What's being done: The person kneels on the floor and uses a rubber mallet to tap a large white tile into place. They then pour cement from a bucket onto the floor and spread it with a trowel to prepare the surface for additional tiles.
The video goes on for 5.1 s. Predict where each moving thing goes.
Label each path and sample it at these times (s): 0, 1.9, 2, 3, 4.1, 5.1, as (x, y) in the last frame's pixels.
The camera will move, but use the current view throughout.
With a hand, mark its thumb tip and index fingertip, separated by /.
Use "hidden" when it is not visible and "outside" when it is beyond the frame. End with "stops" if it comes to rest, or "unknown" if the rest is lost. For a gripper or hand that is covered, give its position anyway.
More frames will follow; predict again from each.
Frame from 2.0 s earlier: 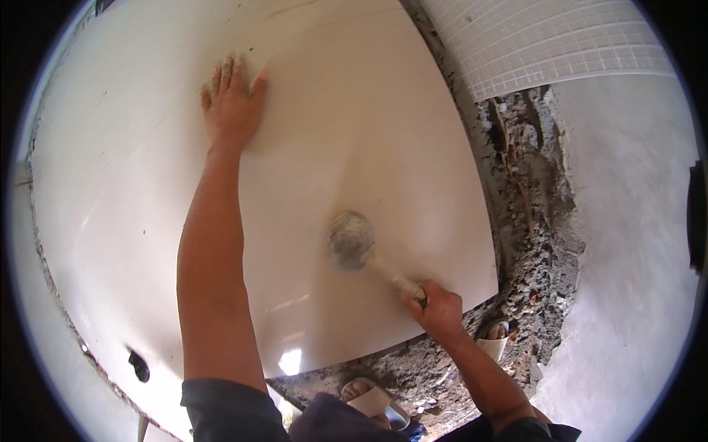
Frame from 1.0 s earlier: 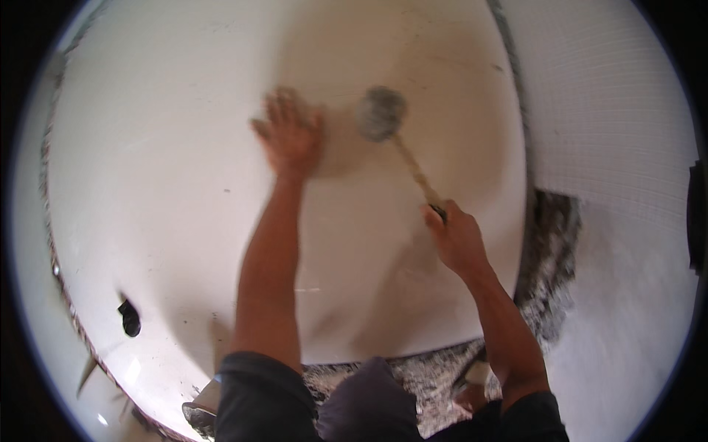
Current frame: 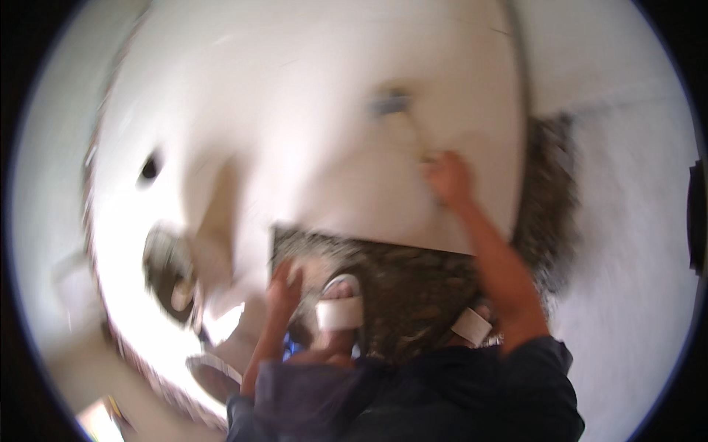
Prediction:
rubber mallet: (408, 120) (409, 145) stops
blue cloth: (290, 346) (290, 346) (290, 346) (298, 438) (217, 399) (217, 399)
trowel with wooden handle: hidden (190, 293) (190, 293) (190, 293) hidden (443, 377)
left hand: (300, 269)/(291, 258) outside outside outside outside (270, 423)/(258, 410)
right hand: (425, 167)/(440, 163) outside outside outside (200, 275)/(196, 258) (423, 394)/(423, 394)

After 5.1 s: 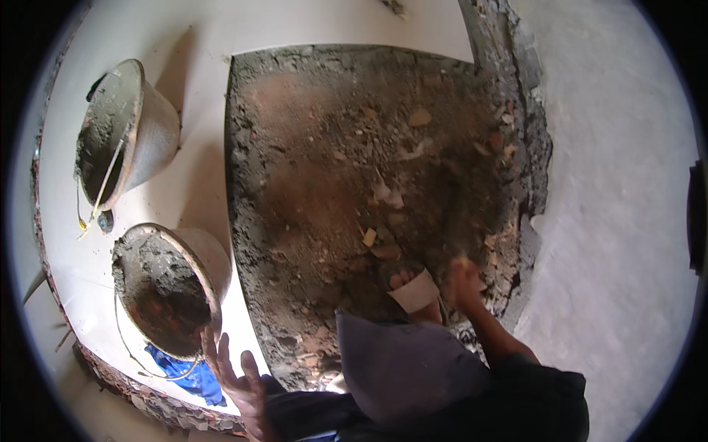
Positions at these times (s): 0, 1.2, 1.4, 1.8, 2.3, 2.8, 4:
trowel with wooden handle: (461, 234) (449, 192) (334, 163) (396, 192) (321, 186) (412, 154) (299, 249)
left hand: (245, 354)/(222, 335) (229, 372)/(214, 354) (200, 370)/(190, 360) (214, 338)/(196, 341) (223, 314)/(206, 315) (222, 314)/(204, 315) (218, 313)/(198, 314)
right hand: (448, 259)/(446, 264) (439, 220)/(439, 218) (354, 195)/(361, 188) (391, 224)/(402, 224) (334, 227)/(342, 224) (415, 202)/(420, 203) (297, 271)/(303, 262)

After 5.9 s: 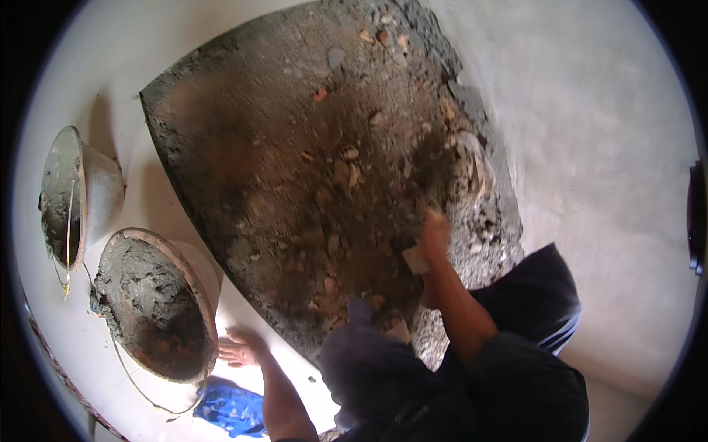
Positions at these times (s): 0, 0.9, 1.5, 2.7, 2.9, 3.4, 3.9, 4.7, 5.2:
trowel with wooden handle: (434, 193) (416, 91) (342, 168) (304, 250) (233, 234) (268, 232) (370, 191) (339, 123) (364, 135)
white and orange cement bucket: (157, 304) (157, 304) (157, 304) (157, 304) (157, 304) (157, 304) (157, 304) (159, 306) (153, 212)
right hand: (425, 209)/(424, 212) (415, 113)/(412, 127) (345, 198)/(349, 202) (319, 283)/(326, 281) (258, 273)/(260, 261) (286, 253)/(297, 256) (375, 200)/(376, 204) (384, 139)/(388, 122) (402, 159)/(401, 146)

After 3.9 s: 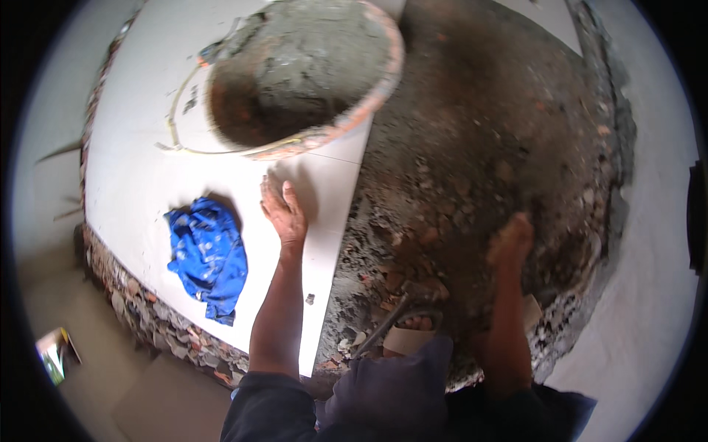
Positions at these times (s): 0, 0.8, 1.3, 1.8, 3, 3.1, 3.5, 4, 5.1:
trowel with wooden handle: (524, 199) (534, 138) (536, 167) (556, 196) (564, 162) stops
white and orange cement bucket: (301, 77) (291, 83) (428, 8) outside (494, 35) (490, 39) (505, 33) (506, 39) hidden
left hand: (288, 184)/(268, 174) (184, 145)/(216, 147) (267, 35)/(231, 24) unknown
right hand: (521, 210)/(514, 217) (559, 175)/(567, 169) (554, 204)/(557, 197) (564, 228)/(566, 224) (560, 32)/(550, 29) (541, 1)/outside outside (565, 14)/(552, 3) (653, 151)/(602, 132)

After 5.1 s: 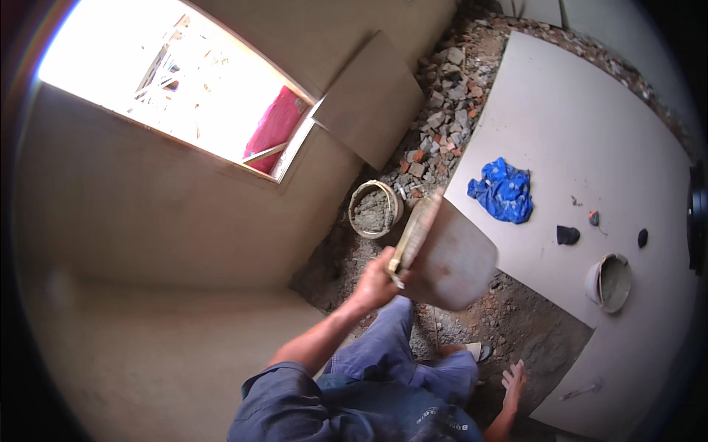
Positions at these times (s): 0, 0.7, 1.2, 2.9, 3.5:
white and orange cement bucket: (445, 254) (237, 100) (235, 121) hidden hidden
white and orange cement bucket: (376, 208) (376, 208) (376, 208) (473, 360) (507, 359)
left hand: (407, 272)/(405, 261) (221, 92)/(218, 91) (222, 114)/(210, 109) (475, 380)/(461, 383) (511, 333)/(503, 332)
right hand: (519, 367)/(519, 363) (456, 382)/(457, 389) (435, 338)/(439, 345) (502, 390)/(497, 386) (539, 384)/(532, 388)

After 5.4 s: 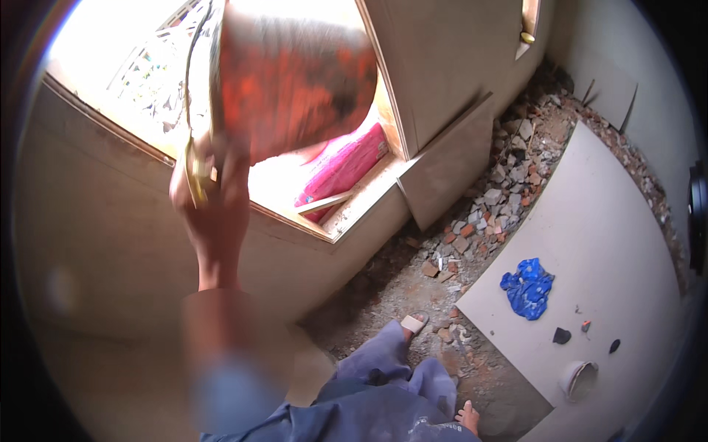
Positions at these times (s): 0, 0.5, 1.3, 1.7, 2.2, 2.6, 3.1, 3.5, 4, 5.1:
trowel with wooden handle: (466, 435) (466, 435) (466, 435) (466, 435) (466, 435) (463, 429) (483, 426) (489, 434) (496, 430) (509, 428)
white and orange cement bucket: (288, 77) (224, 51) hidden hidden hidden hidden hidden hidden hidden hidden
left hand: (235, 141)/(229, 138) (223, 58)/(211, 61) (345, 157)/(338, 150) (429, 333)/(429, 320) (455, 364)/(457, 353) (523, 350)/(531, 344) (545, 367)/(554, 354) stops
right hand: (468, 401)/(463, 406) (459, 402)/(451, 408) (407, 425)/(399, 426) (405, 441)/(396, 438) (442, 439)/(436, 439) (445, 424)/(444, 429) (469, 424)/(460, 427) (469, 433)/(463, 432) (483, 428)/(474, 428) (490, 432)/(487, 436)

